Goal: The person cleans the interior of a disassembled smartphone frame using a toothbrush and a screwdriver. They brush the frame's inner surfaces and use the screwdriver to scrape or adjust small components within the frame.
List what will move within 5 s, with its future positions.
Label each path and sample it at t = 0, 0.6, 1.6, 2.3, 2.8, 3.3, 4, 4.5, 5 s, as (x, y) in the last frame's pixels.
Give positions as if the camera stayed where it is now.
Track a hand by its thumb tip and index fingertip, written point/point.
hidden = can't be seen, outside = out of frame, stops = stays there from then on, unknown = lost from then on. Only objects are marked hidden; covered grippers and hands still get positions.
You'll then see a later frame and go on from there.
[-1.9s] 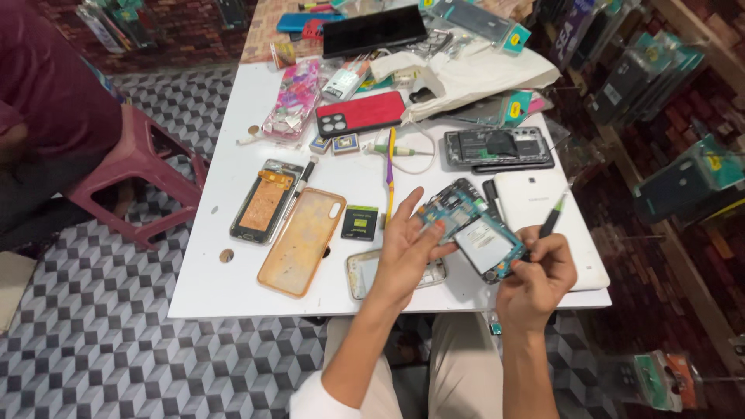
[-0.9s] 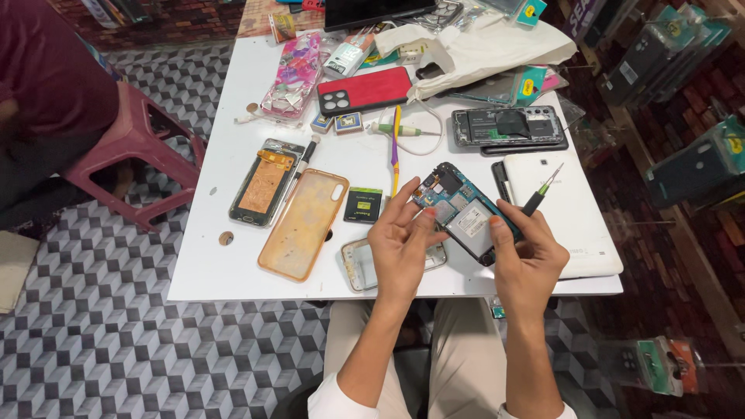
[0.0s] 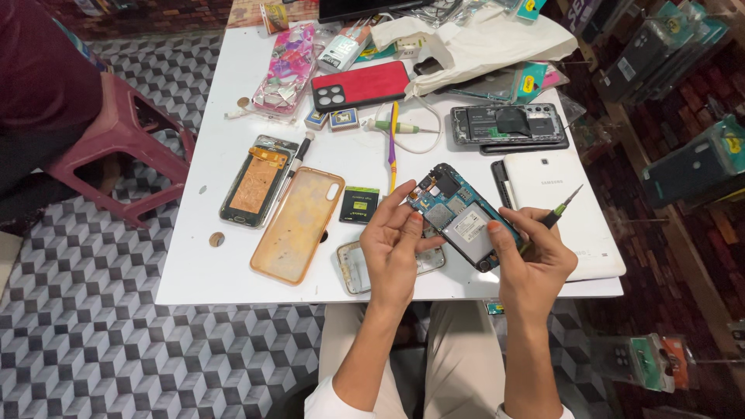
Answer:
black and green screwdriver: (552, 218) (525, 213) (548, 230) (523, 221) (539, 223) (534, 219) (526, 219) (516, 218) (517, 223)
opened black smartphone body: (464, 216) (469, 219) (471, 227) (474, 223) (465, 221) (465, 228) (469, 233) (469, 234) (464, 244)
blue phone circuit board: (447, 199) (455, 206) (486, 230) (471, 216) (491, 214) (480, 214) (464, 212) (462, 212) (456, 221)
left hand: (418, 212)/(412, 181) (428, 221)/(432, 193) (431, 222)/(431, 192) (442, 223)/(442, 199) (427, 214)/(429, 191) (431, 216)/(433, 191) (439, 225)/(416, 181) (439, 224)/(431, 189) (439, 222)/(431, 201)
right hand: (490, 223)/(500, 207) (445, 237)/(485, 193) (463, 247)/(514, 211) (453, 234)/(495, 204) (505, 223)/(513, 209) (501, 224)/(508, 207) (483, 221)/(491, 211) (480, 226)/(486, 212) (476, 232)/(483, 219)

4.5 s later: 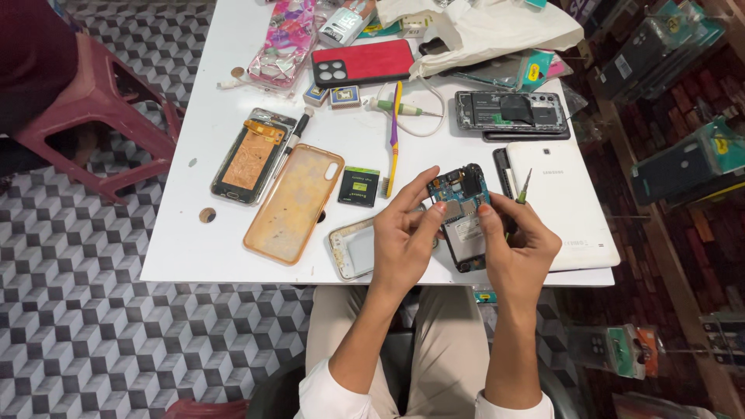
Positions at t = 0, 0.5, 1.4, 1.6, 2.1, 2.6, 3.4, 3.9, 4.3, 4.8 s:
white smartphone frame: (380, 242) (380, 242) (380, 242) (380, 242) (388, 227) (329, 266) (356, 222) (364, 241) (372, 247) (364, 244)
yellow and purple toothbrush: (395, 137) (395, 137) (395, 137) (395, 137) (395, 137) (395, 137) (395, 137) (377, 135) (431, 247) (397, 263)
black and green screwdriver: (519, 203) (520, 207) (690, 322) (688, 322) (656, 312) (447, 297) (474, 223) (490, 180) stops
opened black smartphone body: (467, 218) (461, 228) (473, 183) (466, 187) stops
blue phone circuit board: (461, 196) (454, 204) (465, 160) (458, 167) stops
left hand: (442, 205)/(435, 169) (442, 203)/(434, 181) (476, 159)/(459, 130) (462, 190)/(443, 143) (401, 256)/(368, 201) (351, 269)/(332, 217) (295, 183)/(367, 188) (304, 182)/(384, 189) (323, 182)/(402, 198) (315, 194)/(382, 198)
right hand: (482, 209)/(489, 196) (478, 215)/(486, 202) (664, 315)/(660, 310) (663, 319)/(654, 317) (621, 309)/(620, 309) (433, 299)/(448, 252) (434, 167)/(407, 130) (381, 123)/(374, 118) (422, 260)/(414, 241) (395, 304)/(391, 262)

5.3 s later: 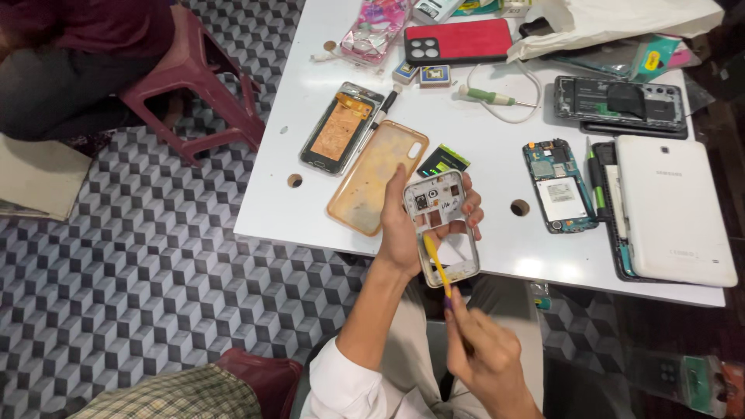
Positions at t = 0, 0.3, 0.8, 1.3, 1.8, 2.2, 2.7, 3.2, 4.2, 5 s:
white smartphone frame: (441, 228) (444, 229) (442, 190) (448, 208) (459, 213) (463, 217) (463, 219) (465, 218) (465, 219) (468, 229)
yellow and purple toothbrush: (447, 291) (438, 262) (460, 261) (530, 282) (522, 288) (469, 227) (457, 251) (456, 257) (472, 257) (596, 260)
left hand: (399, 169)/(469, 189) (401, 171)/(464, 183) (382, 173)/(417, 147) (382, 175)/(420, 169) (408, 177)/(437, 175) (418, 178)/(452, 173) (415, 179)/(452, 170) (418, 176)/(453, 171) (419, 180)/(458, 175) (411, 170)/(467, 180)
right hand: (449, 314)/(450, 282) (449, 301)/(450, 270) (472, 294)/(469, 259) (542, 311)/(531, 272) (547, 319)/(532, 281) (486, 263)/(474, 228) (472, 278)/(465, 244) (470, 283)/(463, 250) (485, 278)/(480, 246) (564, 271)/(552, 276)

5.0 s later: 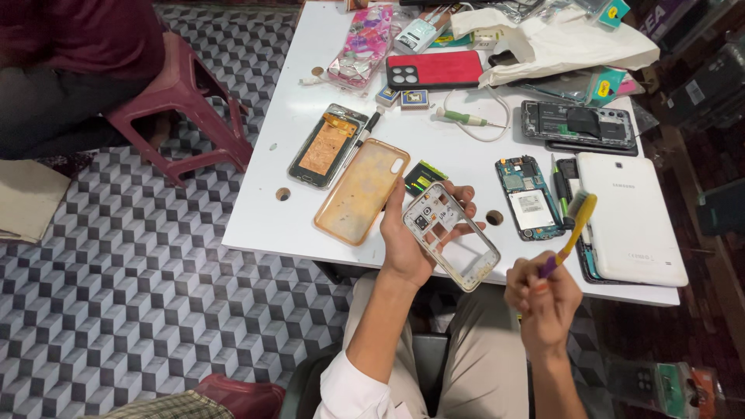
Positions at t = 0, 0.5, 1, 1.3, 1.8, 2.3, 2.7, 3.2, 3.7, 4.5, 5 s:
white smartphone frame: (452, 236) (447, 236) (459, 254) (448, 250) (427, 245) (439, 258) stops
yellow and purple toothbrush: (561, 251) (496, 179) (462, 176) stops
black and green screwdriver: (560, 190) (560, 190) (560, 190) (560, 190) (585, 206) (557, 245) (517, 254) (519, 254) (500, 262) (495, 278) (471, 277)
left hand: (397, 182)/(449, 190) (381, 180)/(451, 196) (426, 187)/(447, 191) (423, 197)/(438, 194) (398, 186)/(440, 179) (417, 196)/(472, 191) (422, 192)/(472, 203) (426, 193)/(474, 206) (425, 194)/(469, 207) (438, 198)/(465, 216) (427, 196)/(456, 208)
right hand: (539, 271)/(529, 277) (496, 216)/(490, 184) (577, 215)/(583, 190) (575, 224)/(584, 203) (585, 211)/(587, 199) (579, 238)/(575, 248) (541, 261)/(508, 240) (500, 244)/(494, 234) (474, 256)/(480, 245) (464, 259)/(469, 248) (452, 265)/(453, 258)

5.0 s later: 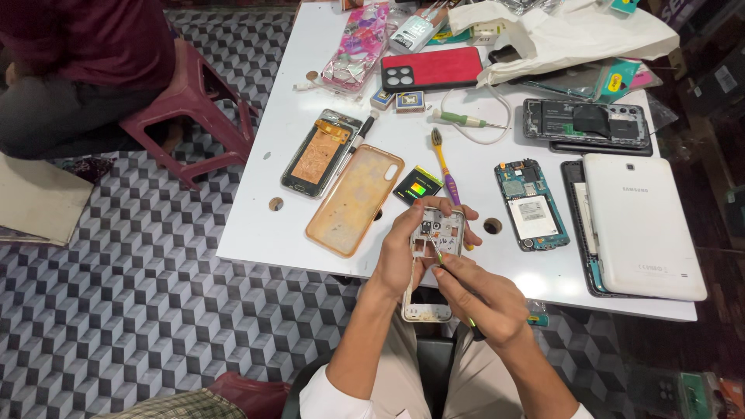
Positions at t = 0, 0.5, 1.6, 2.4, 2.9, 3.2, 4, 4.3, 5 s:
white smartphone frame: (433, 263) (434, 265) (440, 267) (447, 272) (451, 279) (449, 279) (448, 278) (448, 276) (449, 272)
black and green screwdriver: (459, 291) (473, 280) (487, 268) (503, 272) (493, 269) (498, 269) (504, 270) (501, 277) (481, 282)
left hand: (416, 202)/(448, 214) (417, 203)/(448, 214) (418, 204)/(458, 213) (423, 204)/(471, 216) (435, 212)/(475, 225) (434, 213)/(471, 228) (433, 210)/(473, 227) (428, 208)/(471, 223) (429, 205)/(465, 222)
right hand: (442, 275)/(443, 268) (451, 271)/(452, 256) (457, 246)/(467, 225) (466, 257)/(462, 236) (461, 243)/(462, 239) (465, 243)/(464, 242) (469, 246)/(468, 245) (474, 262)/(463, 246) (462, 286)/(446, 244)

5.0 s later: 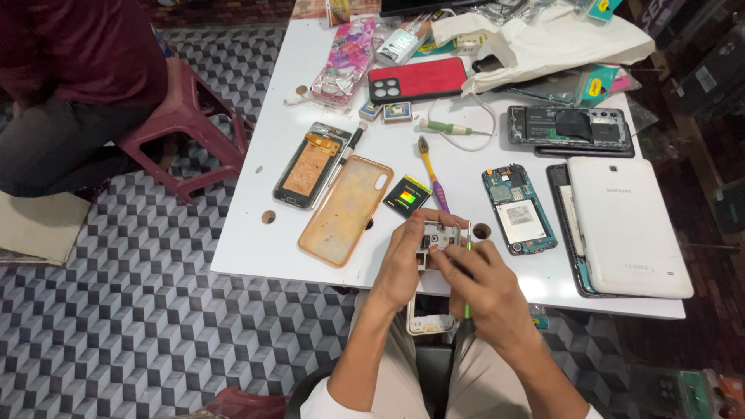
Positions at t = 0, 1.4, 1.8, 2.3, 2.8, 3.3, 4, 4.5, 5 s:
black and green screwdriver: (468, 285) (501, 270) (504, 270) (492, 281) (481, 271) (489, 281) (483, 291) (486, 290) (474, 307)
left hand: (414, 213)/(450, 227) (421, 220)/(460, 235) (422, 217)/(461, 236) (424, 221)/(462, 237) (429, 219)/(466, 234) (422, 218)/(459, 236) (418, 220)/(455, 237) (419, 224)/(454, 240) (407, 214)/(445, 231)
right hand: (451, 290)/(432, 250) (457, 258)/(461, 248) (461, 255)/(464, 246) (450, 261)/(467, 245) (455, 249)/(486, 252) (456, 257)/(497, 249) (444, 268)/(487, 244) (449, 261)/(480, 233) (452, 267)/(464, 241)

